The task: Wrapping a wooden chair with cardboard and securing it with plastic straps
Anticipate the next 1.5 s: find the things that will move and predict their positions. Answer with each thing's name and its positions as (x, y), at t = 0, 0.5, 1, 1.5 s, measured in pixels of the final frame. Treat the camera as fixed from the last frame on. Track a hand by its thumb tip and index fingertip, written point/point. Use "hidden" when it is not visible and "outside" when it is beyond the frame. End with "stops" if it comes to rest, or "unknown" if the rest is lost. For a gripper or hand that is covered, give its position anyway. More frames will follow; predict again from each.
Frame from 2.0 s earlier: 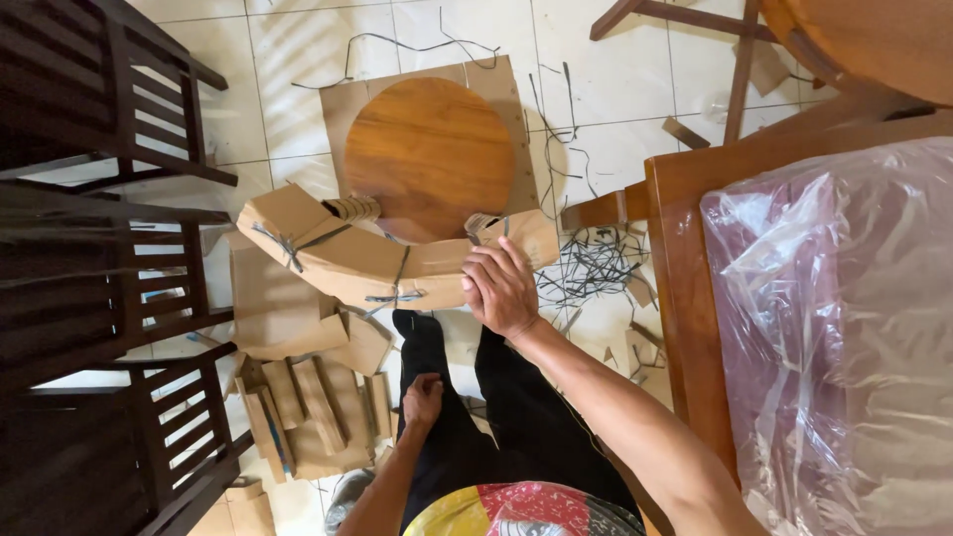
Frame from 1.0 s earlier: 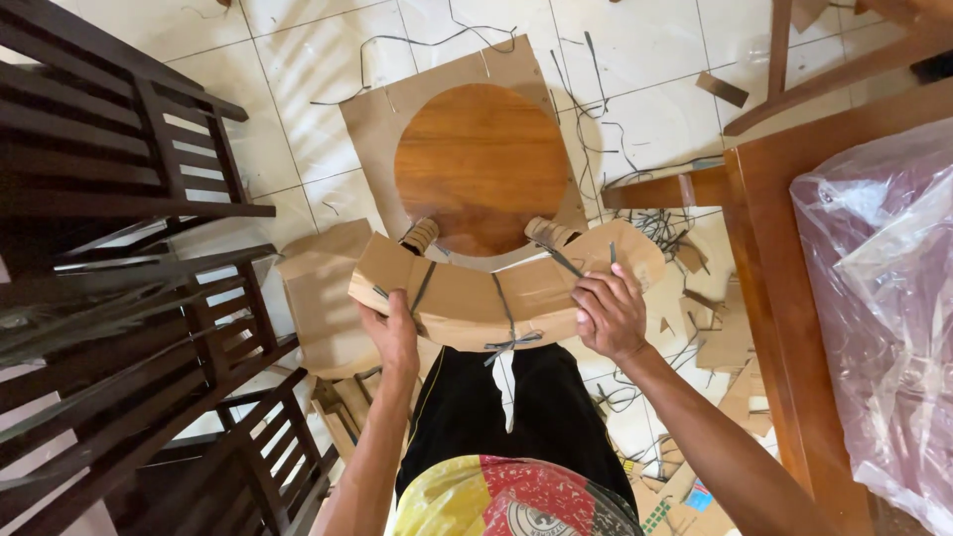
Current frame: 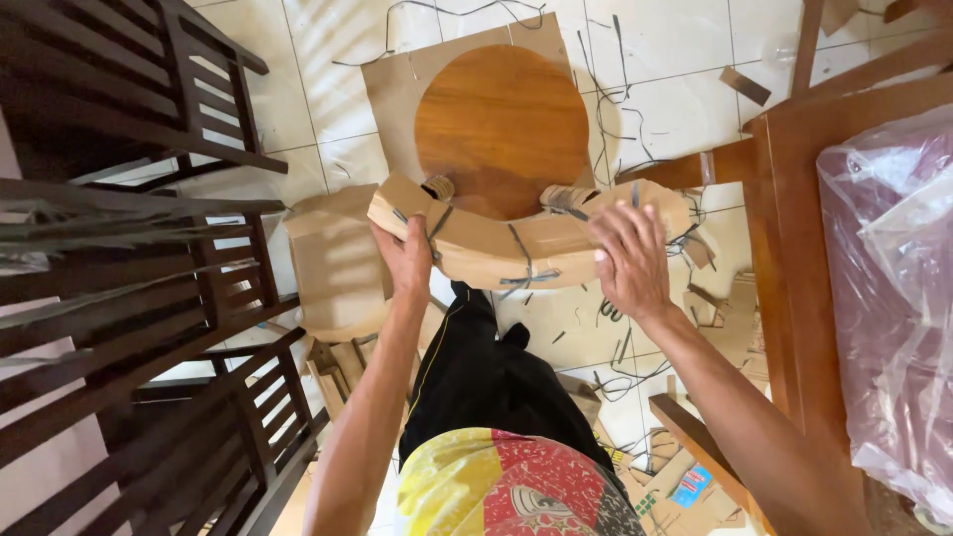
round-seat wooden chair with cardboard-wrapped backrest: (502, 152) (503, 145) (495, 146) (483, 115)
left hand: (425, 217)/(385, 201) (401, 180)/(366, 172) (386, 187)/(363, 180) (413, 197)/(405, 206)
right hand: (602, 246)/(597, 226) (599, 408)/(596, 412) (622, 425)/(619, 426) (677, 151)/(666, 155)

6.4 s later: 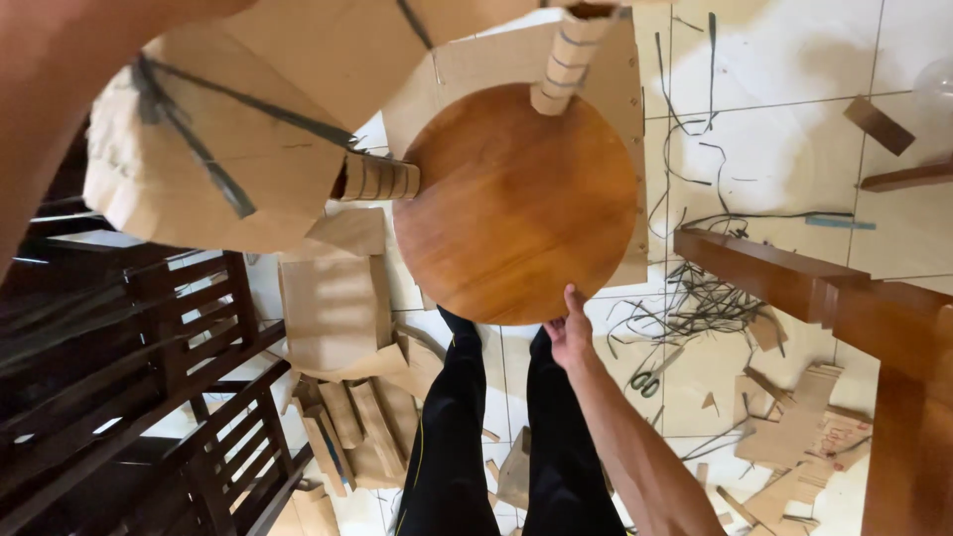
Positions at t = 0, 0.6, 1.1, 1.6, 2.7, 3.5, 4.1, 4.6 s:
left hand: (273, 63)/outside (281, 94)/outside unknown
right hand: (571, 281)/(567, 291) (556, 285)/(553, 299) (537, 279)/(607, 272) (547, 276)/(549, 238) (443, 195)/(452, 143) (521, 291)/(516, 272) (526, 285)/(541, 272) (515, 281)/(515, 271)

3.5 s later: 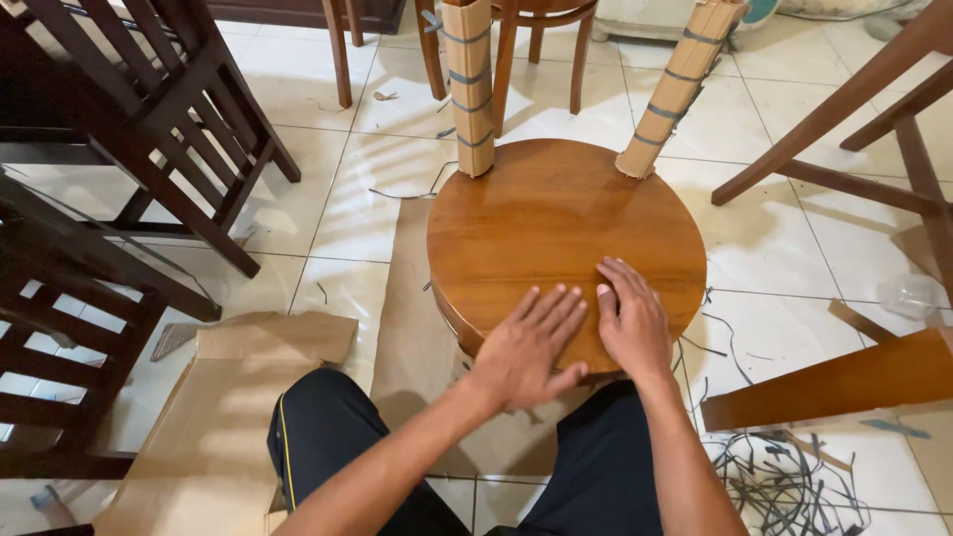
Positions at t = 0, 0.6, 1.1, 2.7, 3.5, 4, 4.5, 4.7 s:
large creased cardboard sheet with flaps: (223, 432) (223, 432) (223, 432) (223, 432) (255, 523) outside outside outside
left hand: (580, 375)/(581, 302) (519, 514)/(536, 484) (387, 447)/(389, 427) (243, 500)/(257, 486) unknown
right hand: (602, 291)/(595, 267) (605, 296)/(634, 259) (589, 288)/(594, 268) (593, 317)/(605, 289) (715, 501)/(719, 496) outside outside outside

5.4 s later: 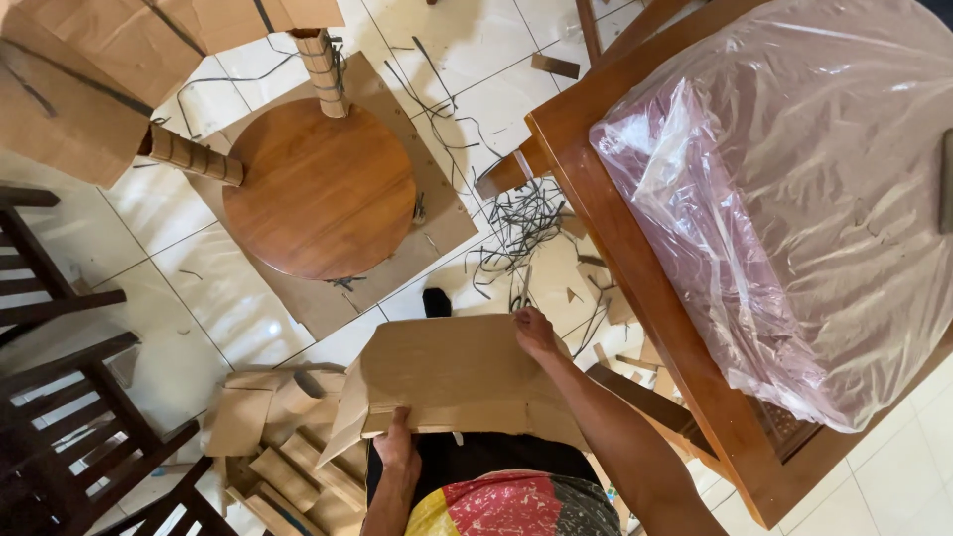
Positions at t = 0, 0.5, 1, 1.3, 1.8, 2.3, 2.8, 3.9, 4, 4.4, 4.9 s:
large creased cardboard sheet with flaps: (451, 380) (430, 397) (392, 358) (359, 292) (325, 237) (327, 205) (325, 201) (320, 196) (318, 193) (323, 195) (327, 197)
left hand: (401, 411)/(393, 406) (378, 431)/(379, 429) (359, 420)/(344, 413) (312, 323)/(302, 325) (349, 332)/(346, 335) (365, 290)/(346, 294) (358, 286)/(325, 272) (357, 258)/(288, 241) stops
right hand: (515, 323)/(513, 316) (503, 342)/(501, 337) (464, 290)/(478, 274) (429, 232)/(438, 233) (382, 179)/(385, 167) (367, 225)/(360, 203) (378, 240)/(378, 210) (371, 226)/(381, 173) (371, 227)/(381, 173) (376, 227)/(386, 174) (377, 231)/(387, 178)

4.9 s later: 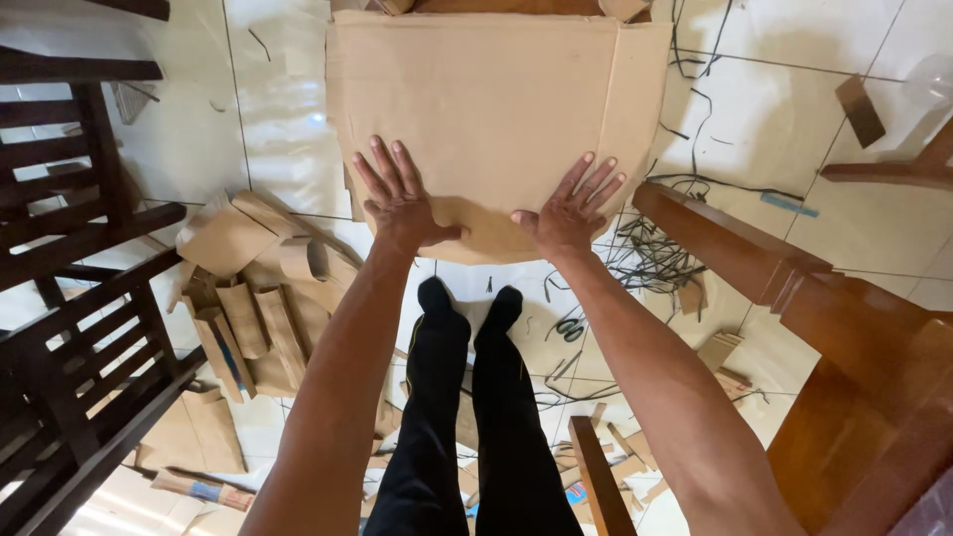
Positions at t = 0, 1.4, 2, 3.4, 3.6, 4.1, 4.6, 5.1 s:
large creased cardboard sheet with flaps: (491, 127) (491, 143) (492, 131) (490, 127) (492, 124) (491, 124) (486, 128) (485, 160)
left hand: (467, 235)/(394, 147) (389, 100)/(323, 70) (366, 78)/(341, 74) (360, 69)/(339, 63) (357, 70)/(336, 65) (359, 64)/(338, 58) (358, 62)/(337, 53) (374, 104)/(362, 89)
right hand: (516, 212)/(588, 157) (626, 60)/(647, 52) (645, 53)/(647, 49) (661, 47)/(654, 43) (661, 45)/(656, 42) (666, 41)/(661, 37) (662, 59)/(660, 54) (585, 95)/(646, 36)

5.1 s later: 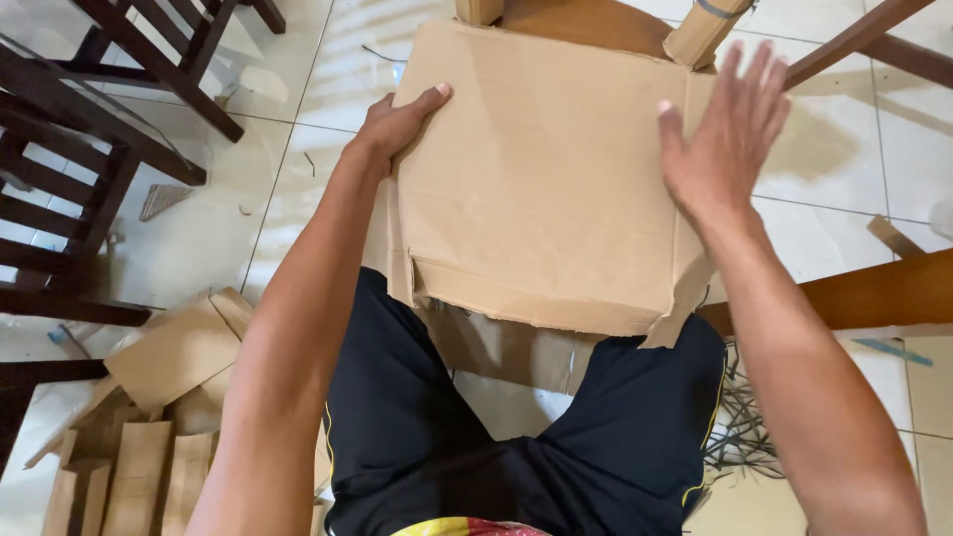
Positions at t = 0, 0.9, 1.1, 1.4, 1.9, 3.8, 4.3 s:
large creased cardboard sheet with flaps: (548, 179) (528, 191) (527, 197) (529, 195) (529, 195) hidden hidden
left hand: (444, 93)/(424, 107) (427, 98)/(356, 52) (431, 98)/(436, 38) (488, 108)/(497, 93) (512, 128)/(501, 92) unknown
right hand: (663, 119)/(733, 55) (605, 130)/(657, 77) (586, 138)/(632, 95) (584, 139)/(621, 105) (588, 140)/(625, 92) (428, 348)/(457, 312) unknown

